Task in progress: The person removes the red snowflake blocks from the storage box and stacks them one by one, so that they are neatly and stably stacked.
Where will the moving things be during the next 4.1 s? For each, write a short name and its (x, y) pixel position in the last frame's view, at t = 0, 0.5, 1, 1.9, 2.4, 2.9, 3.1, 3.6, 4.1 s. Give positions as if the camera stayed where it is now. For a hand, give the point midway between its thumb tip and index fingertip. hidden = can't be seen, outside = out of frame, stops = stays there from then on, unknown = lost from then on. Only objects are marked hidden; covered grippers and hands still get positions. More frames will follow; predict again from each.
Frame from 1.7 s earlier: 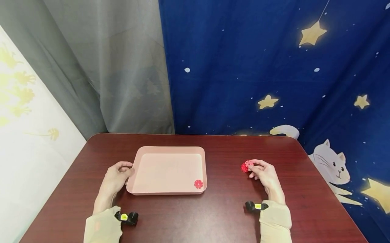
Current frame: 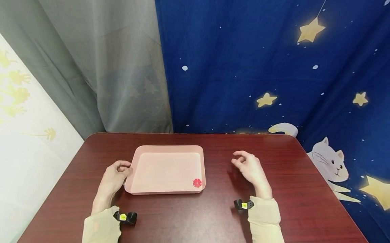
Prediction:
red snowflake block: (197, 183) (197, 183) (197, 183) (190, 186) (188, 186) (189, 186) (187, 184) (193, 169) (225, 157)
right hand: (229, 158) (196, 171) (198, 183) (190, 185) (185, 186) (185, 186) (184, 183) (193, 169) (226, 158)

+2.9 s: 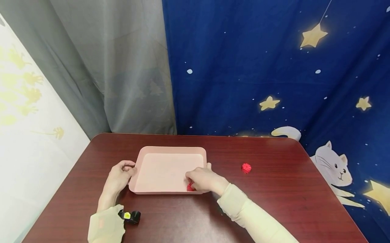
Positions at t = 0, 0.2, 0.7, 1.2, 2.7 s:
red snowflake block: (191, 187) (189, 185) (196, 170) (228, 159) (247, 166)
right hand: (188, 186) (187, 184) (196, 169) (228, 160) (248, 167)

